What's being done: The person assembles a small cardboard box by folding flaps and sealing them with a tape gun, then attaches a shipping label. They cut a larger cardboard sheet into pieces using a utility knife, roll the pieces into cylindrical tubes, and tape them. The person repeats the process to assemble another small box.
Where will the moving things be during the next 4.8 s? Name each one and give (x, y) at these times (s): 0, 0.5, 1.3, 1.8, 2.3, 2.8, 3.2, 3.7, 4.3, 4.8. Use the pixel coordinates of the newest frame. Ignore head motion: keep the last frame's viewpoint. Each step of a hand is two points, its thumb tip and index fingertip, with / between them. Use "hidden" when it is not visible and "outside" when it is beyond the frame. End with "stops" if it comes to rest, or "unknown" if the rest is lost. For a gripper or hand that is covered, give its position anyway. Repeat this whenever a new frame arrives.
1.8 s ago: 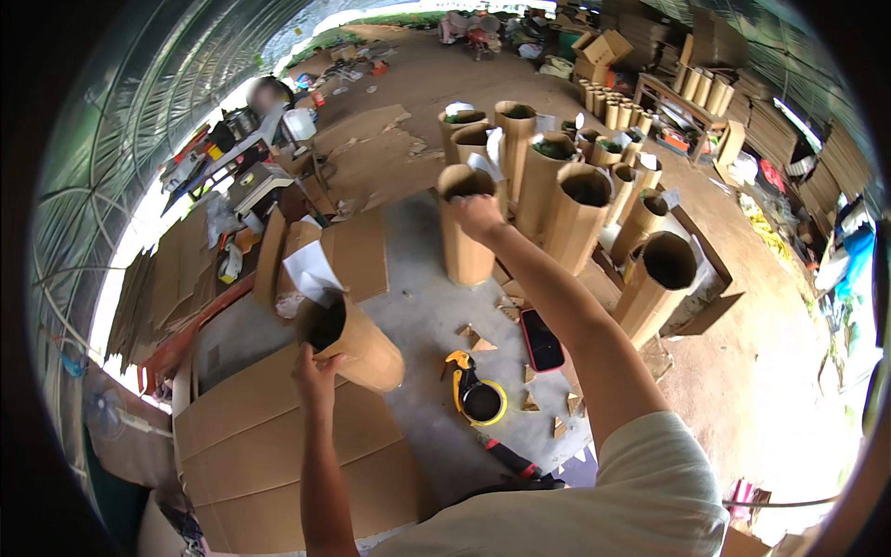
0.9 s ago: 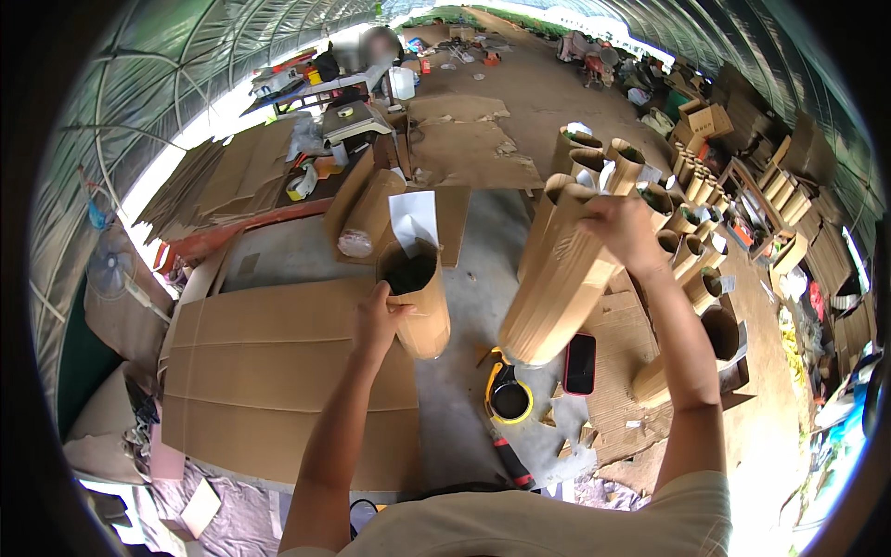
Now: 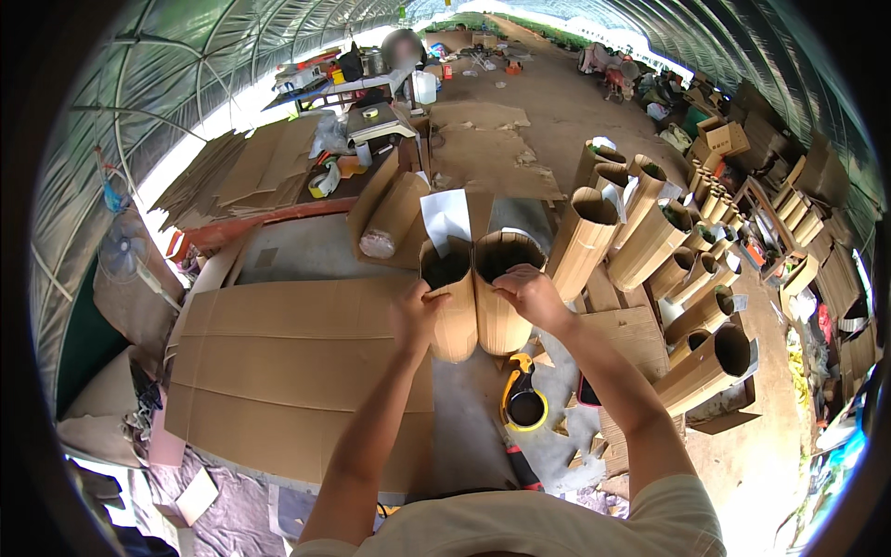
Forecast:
taped cardboard tube: (450, 299) (449, 303) (451, 301) (448, 302) (447, 305) (452, 306) (449, 311) (443, 309) (435, 307) (382, 330)
wide cardboard tube with plant: (507, 292) (513, 295) (510, 296) (506, 298) (519, 301) (506, 297) (511, 293) (526, 295) (526, 301) (522, 304)
white shipping label: (445, 219) (444, 224) (448, 223) (442, 224) (439, 225) (445, 220) (429, 223) (416, 225) (404, 225) (301, 281)
left hand: (447, 300)/(431, 295) (450, 309)/(433, 283) (453, 307)/(442, 301) (450, 312)/(435, 303) (444, 313)/(426, 304) (447, 307)/(432, 299) (432, 308)/(411, 301) (423, 312)/(402, 307) (414, 309)/(394, 306) (333, 343)/(329, 342)
right hand: (496, 294)/(498, 287) (505, 301)/(506, 288) (487, 298)/(496, 297) (483, 300)/(493, 299) (500, 307)/(510, 296) (490, 300)/(489, 295) (491, 301)/(490, 290) (518, 282)/(518, 279) (519, 303)/(528, 283) (463, 398)/(473, 383)

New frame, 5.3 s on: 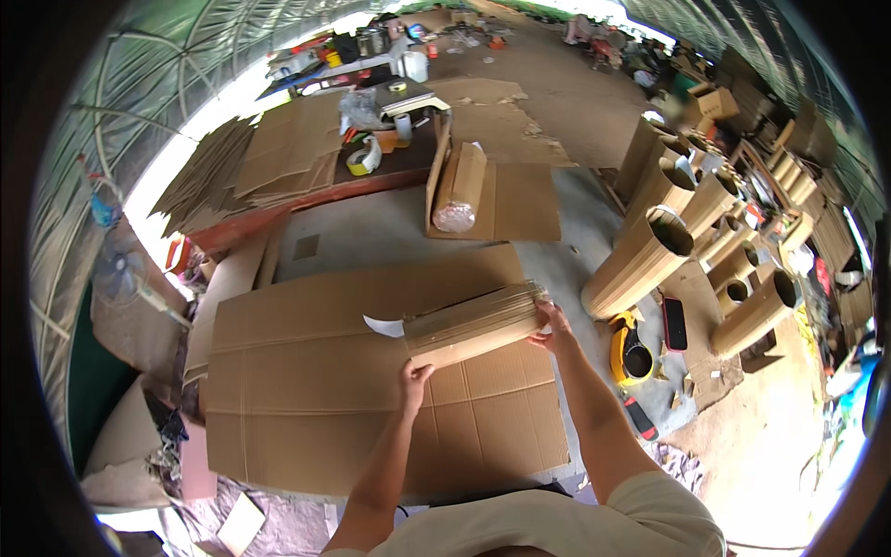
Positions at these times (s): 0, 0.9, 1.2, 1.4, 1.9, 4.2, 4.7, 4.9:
taped cardboard tube: (473, 324) (464, 243) (465, 239) (463, 245) (462, 277) (457, 253) stops
white shipping label: (383, 326) (422, 216) (426, 203) (422, 208) (400, 240) (377, 255) stops
red and black utility knife: (636, 414) (636, 414) (636, 414) (636, 414) (636, 414) (626, 422) (419, 369) (420, 376)
left hand: (433, 365)/(430, 359) (388, 284)/(385, 278) (388, 278)/(384, 273) (386, 291)/(384, 285) (373, 310)/(369, 304) (385, 282)/(384, 278) (393, 288)/(388, 272) (387, 286)/(379, 269)
right hand: (541, 300)/(546, 303) (505, 252)/(513, 240) (515, 244)/(515, 236) (518, 260)/(517, 237) (511, 283)/(519, 273) (631, 454)/(643, 440) (445, 386)/(447, 367) (447, 386)/(447, 373)

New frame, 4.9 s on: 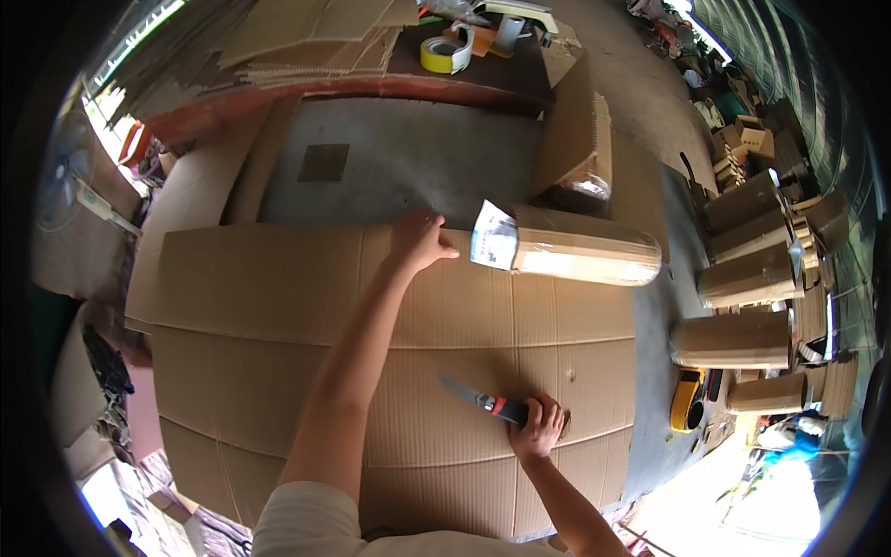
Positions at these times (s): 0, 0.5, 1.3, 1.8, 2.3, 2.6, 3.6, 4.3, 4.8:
red and black utility knife: (497, 405) (523, 384) (498, 286) (496, 272) (497, 276) (492, 293) (493, 317) (492, 379) (497, 414)
large creased cardboard sheet: (397, 376) (389, 377) (386, 374) (387, 371) (386, 366) (384, 363) (397, 367) (401, 368) (414, 371)
left hand: (450, 253)/(440, 222) (471, 241)/(453, 238) (469, 234)/(456, 240) (473, 229)/(460, 238) (470, 227)/(455, 236) (472, 224)/(454, 235) (466, 221)/(436, 228) (469, 212)/(438, 220) (405, 212)/(364, 203)
right hand: (522, 414)/(529, 402) (509, 404)/(518, 390) (498, 309)/(502, 273) (499, 295)/(500, 258) (499, 304)/(501, 265) (494, 310)/(498, 274) (503, 349)/(501, 312) (505, 404)/(499, 367) (507, 441)/(502, 411)

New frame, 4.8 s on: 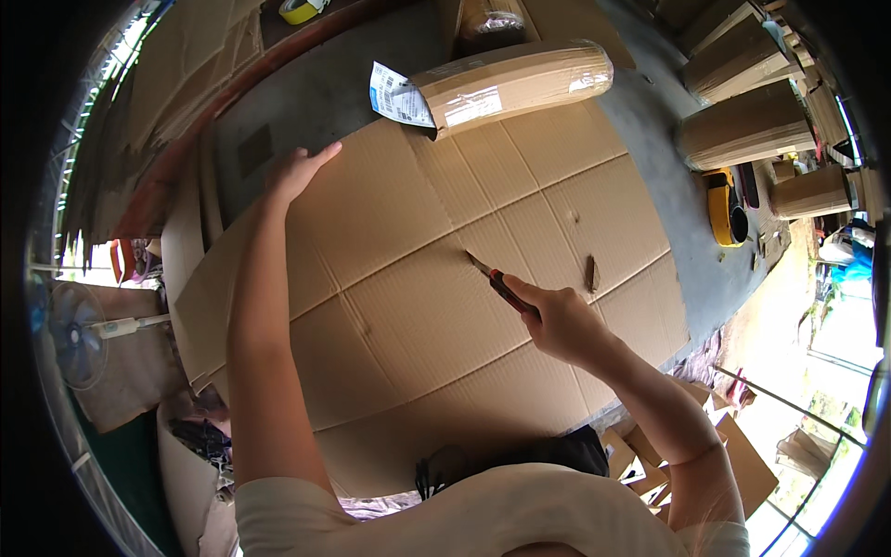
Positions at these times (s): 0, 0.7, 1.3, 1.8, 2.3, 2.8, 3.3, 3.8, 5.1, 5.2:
red and black utility knife: (503, 285) (520, 327) (539, 370) (552, 407) (569, 438) (653, 476) (662, 297) (671, 250) (716, 266) (716, 266)
large creased cardboard sheet: (425, 278) (427, 288) (431, 293) (436, 298) (443, 290) (308, 333) (371, 373) stops
smaller creased cardboard piece: hidden hidden hidden hidden hidden (555, 264) (555, 264) (553, 251) (531, 252) (534, 254)
left hand: (335, 145)/(304, 161) (312, 133)/(296, 161) (305, 126)/(286, 150) (299, 122)/(281, 145) (295, 111)/(282, 135) (215, 140)/(207, 158) (498, 393)/(506, 352) (546, 420)/(547, 376) (578, 406)/(553, 379) (585, 397)/(580, 367)
right hand: (525, 310)/(508, 280) (547, 349)/(527, 321) (562, 395)/(543, 361) (576, 445)/(562, 408) (589, 481)/(579, 439) (652, 502)/(661, 472) (627, 364)/(640, 335) (684, 281)/(692, 259) (653, 288)/(653, 295) (656, 287)/(655, 299)

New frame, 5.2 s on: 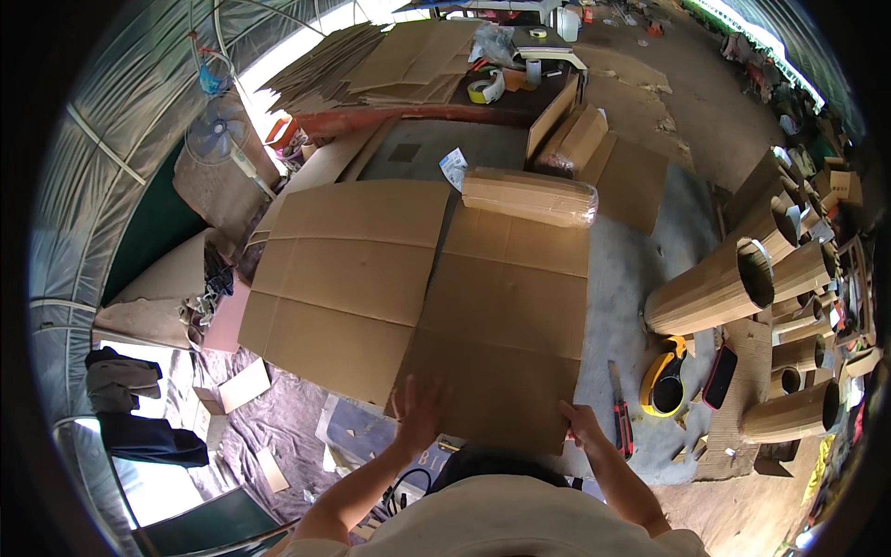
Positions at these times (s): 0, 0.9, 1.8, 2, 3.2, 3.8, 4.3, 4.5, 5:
taped cardboard tube: (529, 196) (521, 199) (505, 357) (492, 396) (503, 410) (537, 392) (531, 389) (537, 386) (557, 383)
white shipping label: (454, 168) (448, 173) (432, 314) (406, 348) (351, 320) (699, 378) stops
smaller creased cardboard piece: (498, 329) (503, 301) (501, 371) (496, 368) (509, 358) stops
left hand: (441, 425)/(451, 391) (464, 370)/(476, 356) (466, 458)/(494, 447) (472, 469)/(498, 458) (345, 325)/(349, 332) (496, 423)/(528, 374) (494, 420)/(531, 379) (498, 419)/(537, 375) (506, 418)/(546, 377)
right hand: (559, 401)/(554, 414) (563, 194)/(573, 189) (559, 363)/(562, 324) (561, 425)/(551, 371) (558, 454)/(556, 398) (700, 383)/(700, 384) (580, 381)/(572, 381) (584, 400)/(572, 394) (590, 405)/(578, 397)

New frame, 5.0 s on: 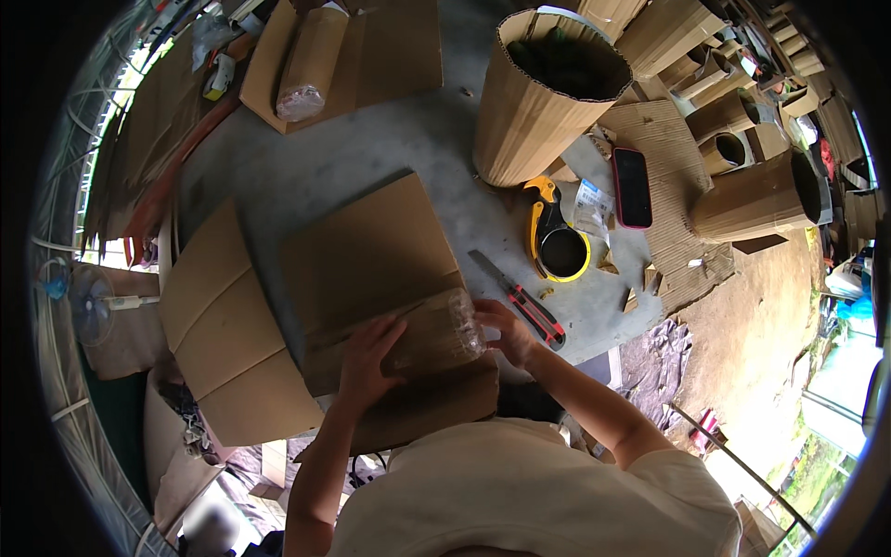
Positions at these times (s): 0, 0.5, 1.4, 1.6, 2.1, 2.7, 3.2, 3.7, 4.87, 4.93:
taped cardboard tube: (398, 341) (390, 335) (380, 336) (382, 364) (382, 364) (472, 328) (460, 313) hidden hidden hidden
smaller creased cardboard piece: (387, 299) (381, 300) (373, 312) (385, 346) (383, 344) (377, 334) (368, 333) (377, 338) (394, 341) (387, 345)
left hand: (403, 380)/(405, 323) (402, 382)/(399, 325) (399, 382)/(390, 325) (399, 420)/(388, 362) (397, 388)/(360, 334) (384, 378)/(357, 342) (388, 373)/(352, 342) (391, 364)/(362, 353) (371, 359)/(342, 351) (371, 359)/(342, 354)
right hand: (479, 313)/(470, 305) (409, 205)/(423, 182) (400, 219)/(385, 210) (455, 298)/(424, 297) (485, 393)/(451, 338) (469, 325)/(468, 299) (456, 309)/(457, 285) (412, 354)/(416, 331) (432, 307)/(439, 303) (432, 308)/(438, 303)

